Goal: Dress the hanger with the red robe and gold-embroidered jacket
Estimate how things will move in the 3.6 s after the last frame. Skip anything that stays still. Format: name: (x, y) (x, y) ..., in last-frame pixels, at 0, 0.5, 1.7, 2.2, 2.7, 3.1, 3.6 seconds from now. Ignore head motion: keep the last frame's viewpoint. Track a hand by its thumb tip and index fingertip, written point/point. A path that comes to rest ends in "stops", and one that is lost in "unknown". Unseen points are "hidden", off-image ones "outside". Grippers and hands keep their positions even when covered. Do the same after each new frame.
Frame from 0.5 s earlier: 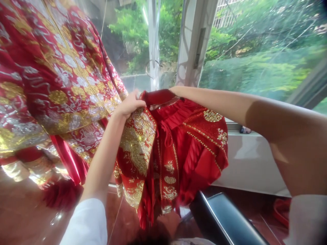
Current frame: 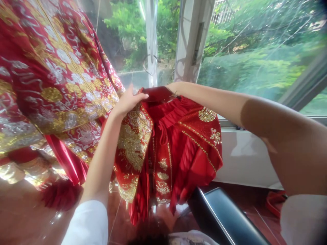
red jacket with gold phoenix embroidery: (134, 140) (123, 132) (120, 125) (121, 123) (126, 117) (128, 118) (140, 125)
left hand: (145, 97)/(141, 85) (171, 86)/(177, 80) (173, 87)/(177, 86) (172, 80)/(177, 78) (177, 84)/(183, 80) (202, 87)/(207, 82) (189, 104)/(190, 99)

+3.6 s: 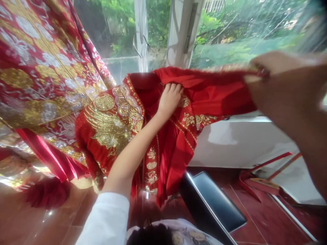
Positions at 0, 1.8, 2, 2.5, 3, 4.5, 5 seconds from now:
red jacket with gold phoenix embroidery: (130, 116) (157, 122) (152, 128) (154, 128) (156, 128) (154, 127) (157, 131)
left hand: (180, 94)/(180, 89) (119, 65)/(113, 80) (105, 97)/(100, 105) (117, 99)/(111, 93) (126, 80)/(124, 90) (83, 105)/(80, 101) (93, 118)/(95, 114)
right hand: (242, 73)/(238, 71) (158, 68)/(164, 80) (170, 87)/(164, 89) (169, 91)/(164, 82) unknown

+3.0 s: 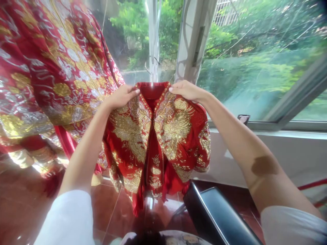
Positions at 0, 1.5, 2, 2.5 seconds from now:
left hand: (138, 92)/(136, 99) (105, 110)/(103, 107) (110, 120)/(111, 118) (132, 151)/(125, 147)

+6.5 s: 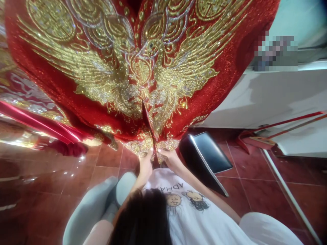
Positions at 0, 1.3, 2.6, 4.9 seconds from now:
right hand: (158, 150)/(159, 142) (155, 151)/(157, 153) (161, 156)/(165, 160) (164, 37)/(151, 49)

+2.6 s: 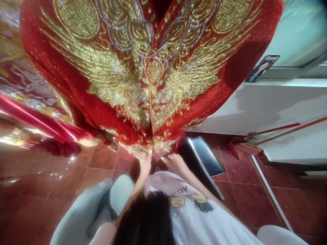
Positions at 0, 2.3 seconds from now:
right hand: (161, 158)/(165, 162) (196, 43)/(180, 52)

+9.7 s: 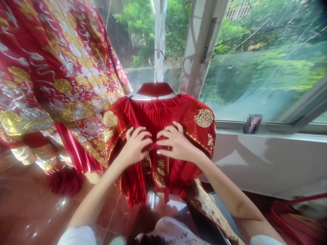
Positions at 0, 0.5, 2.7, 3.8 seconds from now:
red pleated robe with drawstring: (159, 146) (160, 144) (158, 140) (157, 155)
left hand: (149, 147)/(150, 146) (152, 144)/(155, 137) (136, 139)/(136, 133) (107, 112)/(108, 114)
right hand: (157, 150)/(158, 147) (154, 153)/(151, 153) (168, 155)/(166, 152) (203, 94)/(217, 91)

